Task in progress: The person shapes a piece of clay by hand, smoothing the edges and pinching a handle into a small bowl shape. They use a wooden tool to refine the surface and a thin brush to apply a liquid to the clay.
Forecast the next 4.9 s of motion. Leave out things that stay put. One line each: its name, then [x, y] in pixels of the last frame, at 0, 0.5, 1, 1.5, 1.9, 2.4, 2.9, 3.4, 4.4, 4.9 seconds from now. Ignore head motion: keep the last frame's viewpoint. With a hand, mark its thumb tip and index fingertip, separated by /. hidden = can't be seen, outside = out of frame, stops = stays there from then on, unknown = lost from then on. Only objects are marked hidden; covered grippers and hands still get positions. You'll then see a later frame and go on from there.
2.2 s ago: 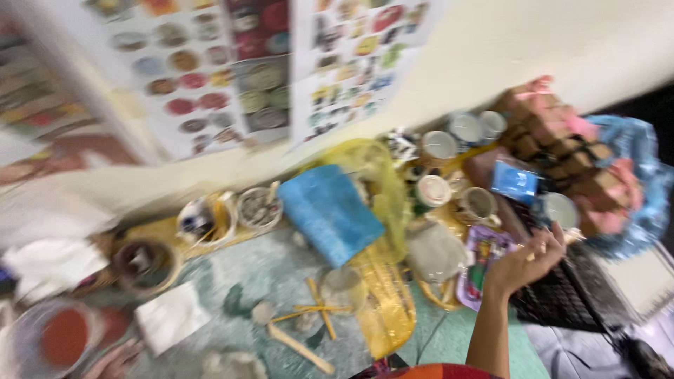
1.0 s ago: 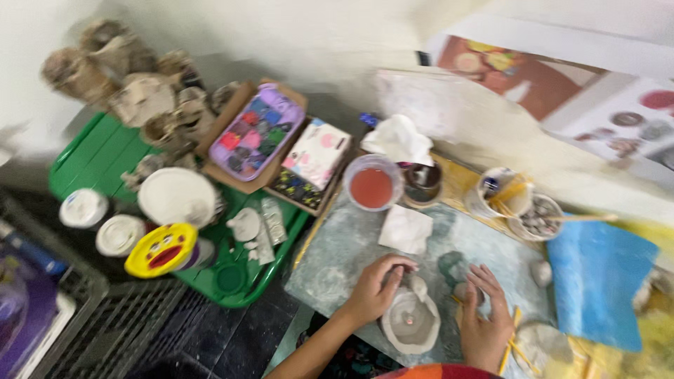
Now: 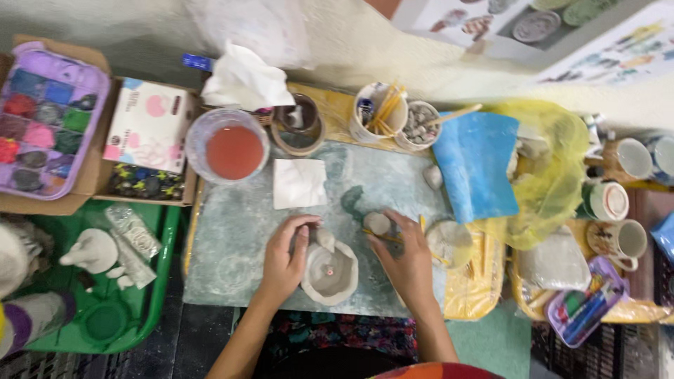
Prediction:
small gray clay cylinder: [377, 223] [386, 220] [400, 206] [414, 202] [395, 208] [394, 212] [392, 215] [388, 222] [383, 216] [383, 216]
left hand: [307, 227]/[316, 220] [311, 224]/[321, 218] [308, 227]/[317, 220] [308, 229]/[319, 222] [310, 230]/[320, 223] [303, 235]/[318, 227] [305, 240]/[319, 231] [302, 239]/[316, 232] [297, 261]/[303, 238] [293, 279]/[298, 241]
right hand: [370, 240]/[387, 212] [382, 230]/[396, 209] [400, 220]/[413, 200] [407, 215]/[429, 199] [394, 224]/[410, 206] [393, 233]/[406, 211] [385, 241]/[399, 218] [397, 239]/[405, 223] [417, 233]/[421, 222] [343, 336]/[375, 284]

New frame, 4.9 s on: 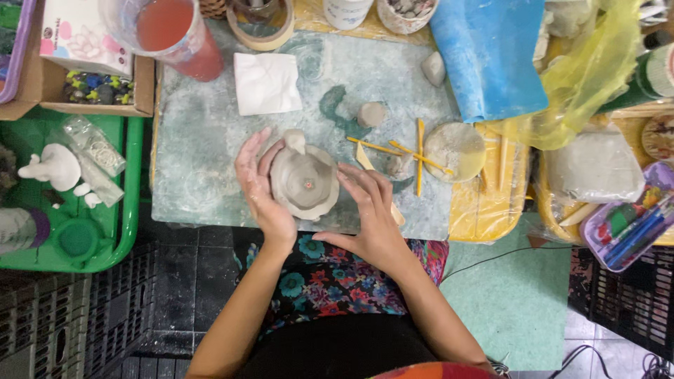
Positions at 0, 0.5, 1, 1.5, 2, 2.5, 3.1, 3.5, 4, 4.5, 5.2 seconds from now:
left hand: [248, 173]/[256, 135] [245, 178]/[241, 145] [247, 191]/[239, 153] [221, 171]/[216, 127] [173, 141]/[152, 109] [215, 134]/[199, 106] [218, 133]/[203, 103] [217, 131]/[203, 101] [221, 127]/[210, 97] [241, 127]/[239, 101] [238, 125]/[239, 104]
right hand: [317, 238]/[343, 175] [400, 198]/[419, 192] [385, 203]/[404, 195] [388, 166]/[399, 157] [265, 155]/[254, 126] [302, 133]/[305, 137] [297, 159]/[297, 142] [301, 154]/[300, 140] [337, 140]/[331, 135] [594, 163]/[648, 142] outside

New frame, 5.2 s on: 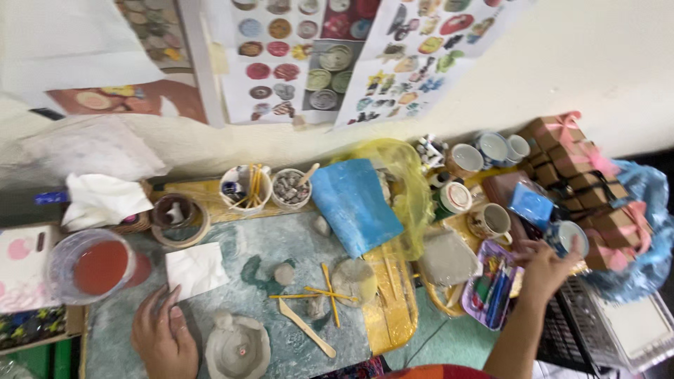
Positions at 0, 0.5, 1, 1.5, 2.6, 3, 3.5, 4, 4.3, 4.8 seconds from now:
left hand: [177, 308]/[176, 290] [159, 316]/[161, 295] [148, 329]/[147, 309] [159, 326]/[144, 308] [174, 319]/[170, 306] [164, 323]/[166, 303] [194, 329]/[214, 308] [221, 319]/[234, 321] stops
right hand: [543, 243]/[574, 233] [560, 231]/[579, 221] [449, 205]/[468, 199] [199, 281]/[188, 255] [193, 295]/[187, 288] [201, 296]/[186, 287] [256, 323]/[248, 306] [232, 348]/[237, 333] stops

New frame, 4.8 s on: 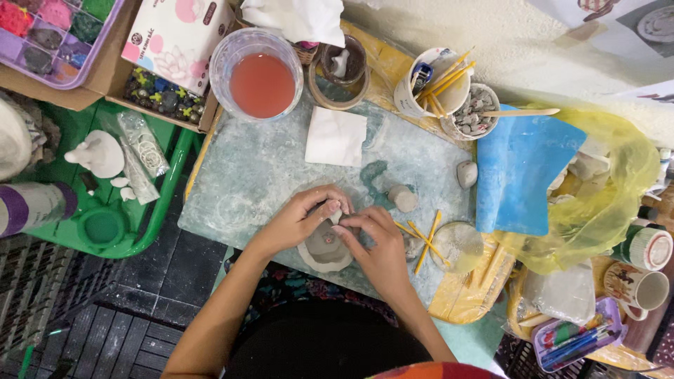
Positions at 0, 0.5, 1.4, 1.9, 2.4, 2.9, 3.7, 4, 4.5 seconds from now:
left hand: [338, 205]/[343, 210] [340, 205]/[343, 211] [330, 252]/[332, 211] [329, 260]/[331, 217] [328, 259]/[331, 217] [325, 241]/[313, 204] [342, 216]/[348, 195] [340, 216]/[348, 209] [338, 212]/[347, 205]
right hand: [337, 233]/[343, 224] [335, 233]/[344, 223] [330, 255]/[342, 217] [332, 254]/[333, 221] [331, 262]/[336, 224] [351, 238]/[358, 215] [393, 271]/[404, 263] [431, 244]/[437, 239] [453, 243]/[459, 238]

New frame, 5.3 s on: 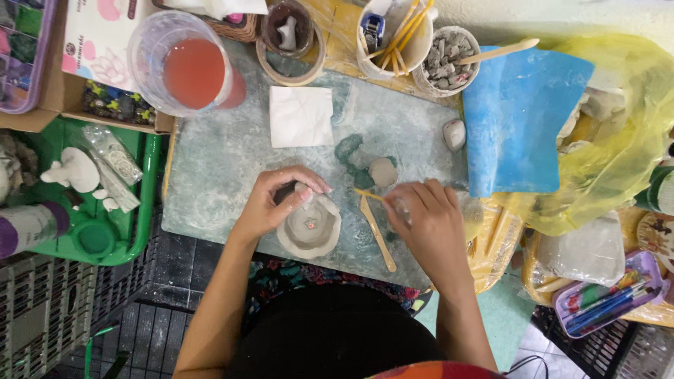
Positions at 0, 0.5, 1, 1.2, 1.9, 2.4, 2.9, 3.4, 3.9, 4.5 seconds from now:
thin yellow brush: [381, 199] [252, 101] [293, 99] [374, 178] [349, 180] [347, 184] [351, 183] [359, 178] [349, 196] [352, 183]
right hand: [386, 204]/[393, 200] [268, 119]/[264, 106] [296, 110]/[304, 95] [393, 173]/[383, 174] [361, 171]/[352, 176] [355, 176]/[348, 180] [364, 174]/[355, 177] [373, 169]/[362, 172] [361, 184]/[353, 188] [366, 172]/[358, 174]

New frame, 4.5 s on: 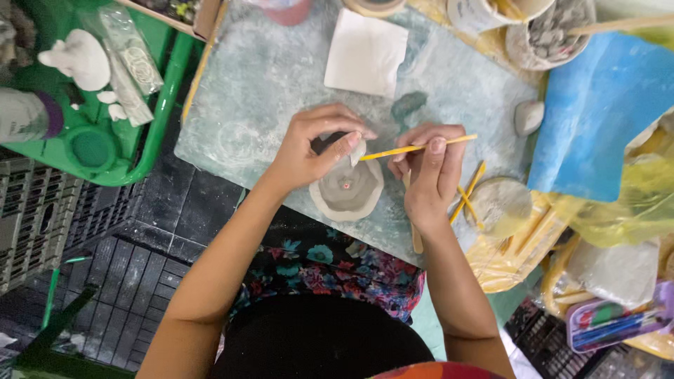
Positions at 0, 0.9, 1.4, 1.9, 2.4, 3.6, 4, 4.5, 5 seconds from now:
thin yellow brush: [417, 147] [410, 155] [420, 163] [405, 161] [412, 151] [368, 142] [373, 138] [373, 129] [387, 119]
left hand: [358, 142]/[367, 136] [358, 139]/[367, 136] [357, 141]/[367, 136] [350, 139]/[367, 139] [347, 143]/[361, 137] [311, 122]/[355, 137] [309, 123]/[356, 141] [312, 126]/[354, 137] [309, 123]/[353, 135]
right hand: [438, 139]/[425, 139] [426, 147]/[416, 153] [440, 158]/[428, 159] [420, 154]/[413, 152] [427, 146]/[425, 142] [365, 136]/[367, 138] [370, 128]/[379, 134] [371, 114]/[375, 119] [386, 103]/[388, 108]

